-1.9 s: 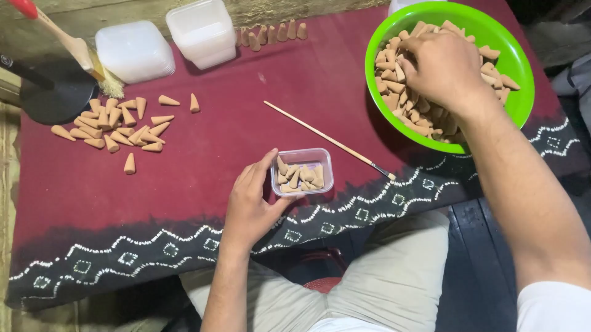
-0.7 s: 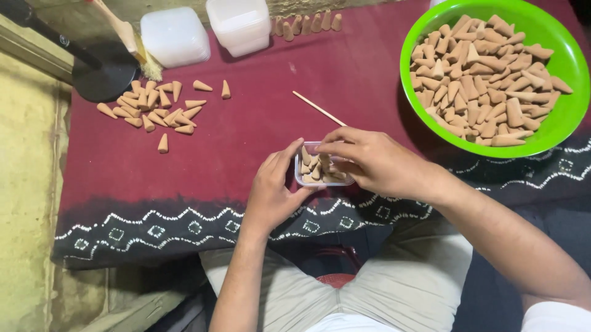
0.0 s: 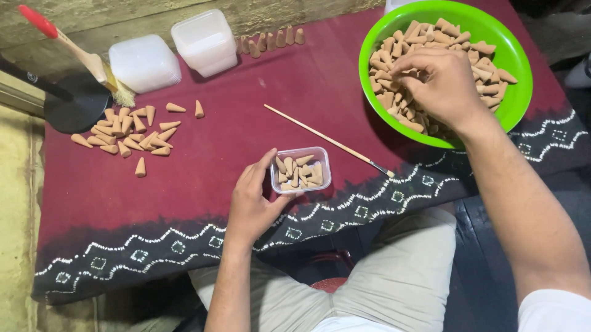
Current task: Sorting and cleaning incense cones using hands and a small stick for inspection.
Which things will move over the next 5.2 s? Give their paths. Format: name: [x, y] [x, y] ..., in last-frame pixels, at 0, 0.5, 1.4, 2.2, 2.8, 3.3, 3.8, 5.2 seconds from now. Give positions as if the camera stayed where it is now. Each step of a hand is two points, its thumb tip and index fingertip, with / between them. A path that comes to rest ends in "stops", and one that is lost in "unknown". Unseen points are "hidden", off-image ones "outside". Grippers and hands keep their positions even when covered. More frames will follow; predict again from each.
small handful of tan incense cones: hidden hidden hidden hidden [473, 94] [530, 70] [526, 75] [359, 165]
left hand: [299, 195]/[274, 150] [304, 199]/[277, 149] [434, 66]/[459, 64] [422, 55]/[430, 55] [403, 41]/[413, 46] [417, 37]/[412, 49] [430, 9]/[414, 33] [319, 164]/[300, 161]
right hand: [397, 79]/[391, 76] [321, 180]/[309, 171] [515, 109]/[533, 89] [511, 90]/[497, 94] [463, 107]/[473, 92] [529, 66]/[521, 80] [514, 41]/[515, 59] [362, 171]/[361, 167]

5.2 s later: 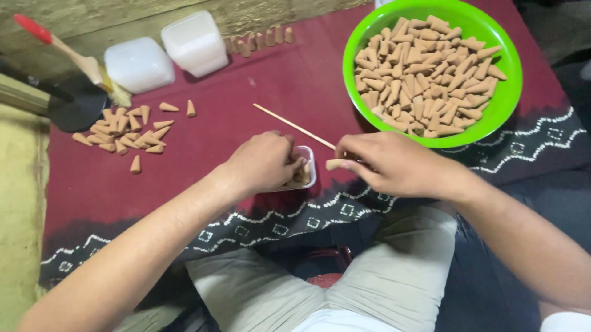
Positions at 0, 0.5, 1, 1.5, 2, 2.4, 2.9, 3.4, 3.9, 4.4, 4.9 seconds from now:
tan incense cone: hidden hidden hidden hidden hidden hidden [332, 118] [263, 169] hidden hidden hidden
left hand: [301, 162]/[285, 159] [254, 180]/[256, 152] [298, 174]/[308, 165] [377, 121]/[375, 114] [374, 112]/[371, 117] [359, 124]/[370, 118] [323, 122]/[331, 120] [260, 179]/[261, 163] [251, 185]/[253, 174] [230, 188]/[230, 179] [237, 188]/[234, 180]
right hand: [339, 170]/[338, 165] [281, 179]/[267, 154] [428, 154]/[421, 148] [443, 128]/[438, 126] [417, 99]/[413, 97] [409, 103]/[409, 101] [419, 88]/[430, 74] [318, 141]/[317, 129] [425, 70]/[421, 61] [448, 76]/[451, 67] [412, 113]/[432, 114]

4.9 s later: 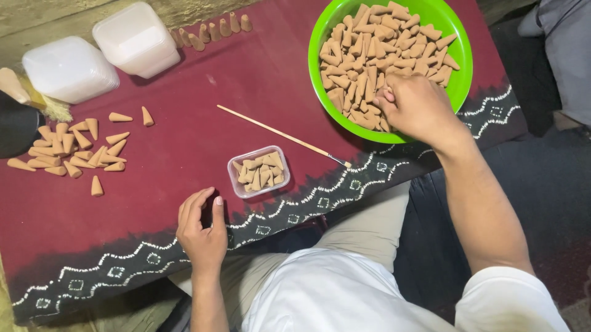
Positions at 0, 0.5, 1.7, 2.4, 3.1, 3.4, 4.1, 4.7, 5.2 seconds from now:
tan incense cone: [388, 91] [392, 85] [264, 166] hidden hidden hidden hidden hidden hidden
left hand: [218, 197]/[213, 190] [218, 196]/[214, 188] [247, 174]/[248, 164] [224, 175]/[227, 171] [181, 175]/[185, 177] [187, 177]/[184, 173] [190, 177]/[185, 172] [191, 178]/[189, 171] [238, 201]/[219, 176]
right hand: [379, 104]/[398, 104] [376, 108]/[399, 101] [256, 179]/[269, 172] [301, 165]/[292, 147] [343, 47]/[329, 22] [342, 43]/[332, 23] [345, 26]/[365, 30] [357, 28]/[358, 28] [300, 141]/[296, 131]

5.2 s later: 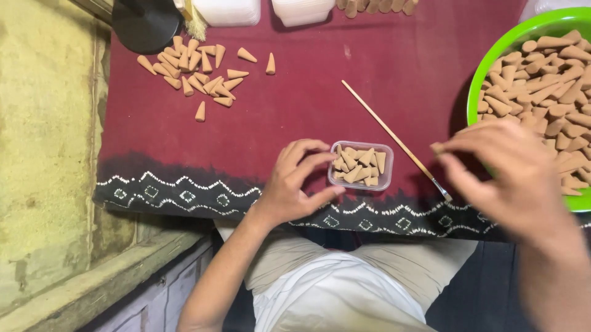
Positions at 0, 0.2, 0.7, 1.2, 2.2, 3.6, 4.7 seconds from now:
small clear plastic tub: [360, 166] [361, 166] [350, 123] [347, 121] [358, 145] stops
thin long-handled wooden paintbrush: [396, 140] [396, 140] [396, 140] [398, 126] [415, 96] [455, 107] [456, 88]
pale tan incense cone: hidden hidden hidden hidden [337, 115] [342, 98] [355, 44]
tan incense cone: [438, 148] [375, 152] hidden hidden hidden hidden hidden
left hand: [343, 191]/[335, 157] [361, 190]/[369, 155] [359, 139]/[359, 103] [351, 116]/[352, 97] [356, 111]/[360, 107] [349, 84]/[352, 85] [351, 42]/[355, 27]
right hand: [438, 159]/[439, 147] [381, 166]/[378, 151] [388, 133]/[389, 118] [402, 127]/[395, 118] [419, 91]/[408, 85] [442, 107]/[420, 106] [401, 57]/[398, 49]

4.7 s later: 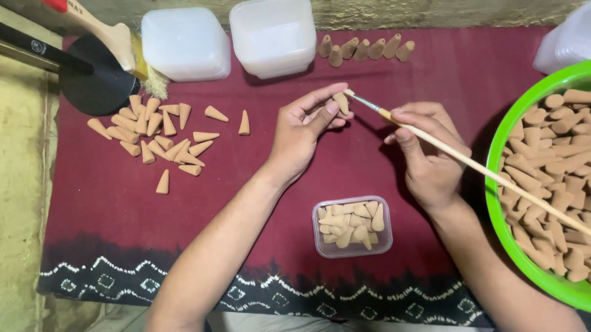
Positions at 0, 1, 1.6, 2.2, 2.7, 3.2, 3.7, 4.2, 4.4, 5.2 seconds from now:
thin long-handled wooden paintbrush: [471, 163] [487, 165] [551, 208] [556, 179] [575, 167] [589, 168] [589, 177] [581, 190] [577, 198] outside
pale tan incense cone: [342, 102] [350, 106] [410, 93] stops
left hand: [337, 102]/[341, 82] [353, 108]/[352, 90] [416, 92]/[416, 78] [406, 88]/[415, 72] [413, 90]/[419, 78] [416, 93]/[418, 80] [418, 94]/[418, 80] [420, 97]/[415, 83] [420, 96]/[416, 83] [418, 89]/[421, 76]
right hand: [399, 126]/[395, 113] [419, 134]/[402, 128] [471, 138]/[452, 128] [471, 119]/[456, 111] [485, 127]/[464, 122] [490, 132]/[467, 125] [480, 133]/[459, 126] [480, 134]/[460, 124] [486, 138]/[464, 126] [477, 136]/[456, 127]

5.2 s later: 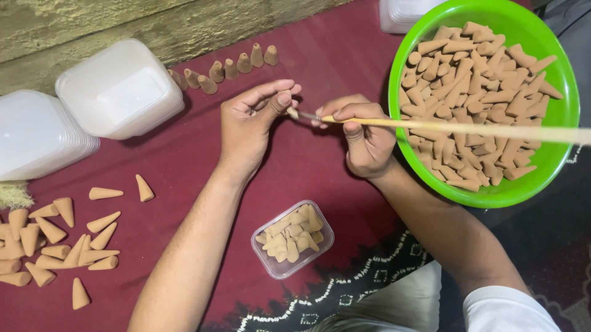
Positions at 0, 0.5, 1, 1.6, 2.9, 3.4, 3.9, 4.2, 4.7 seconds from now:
thin long-handled wooden paintbrush: [448, 127] [435, 146] [437, 150] [445, 151] [404, 168] [418, 163] [421, 135] [423, 134] [400, 166]
pale tan incense cone: [287, 100] [283, 96] [284, 96] [288, 98] [286, 95] [285, 98] [286, 98] [269, 112] [252, 153]
left hand: [291, 92]/[290, 78] [278, 90]/[288, 72] [279, 92]/[286, 70] [299, 102]/[288, 85] [283, 93]/[286, 78] [282, 93]/[286, 80] [285, 96]/[290, 77] [273, 119]/[268, 96] [259, 154]/[250, 134]
right hand: [352, 122]/[335, 117] [342, 117]/[327, 110] [342, 118]/[328, 110] [342, 123]/[347, 117] [317, 117]/[304, 107] [321, 115]/[305, 111] [325, 124]/[312, 121] [327, 136]/[313, 132] [288, 159]/[284, 156]

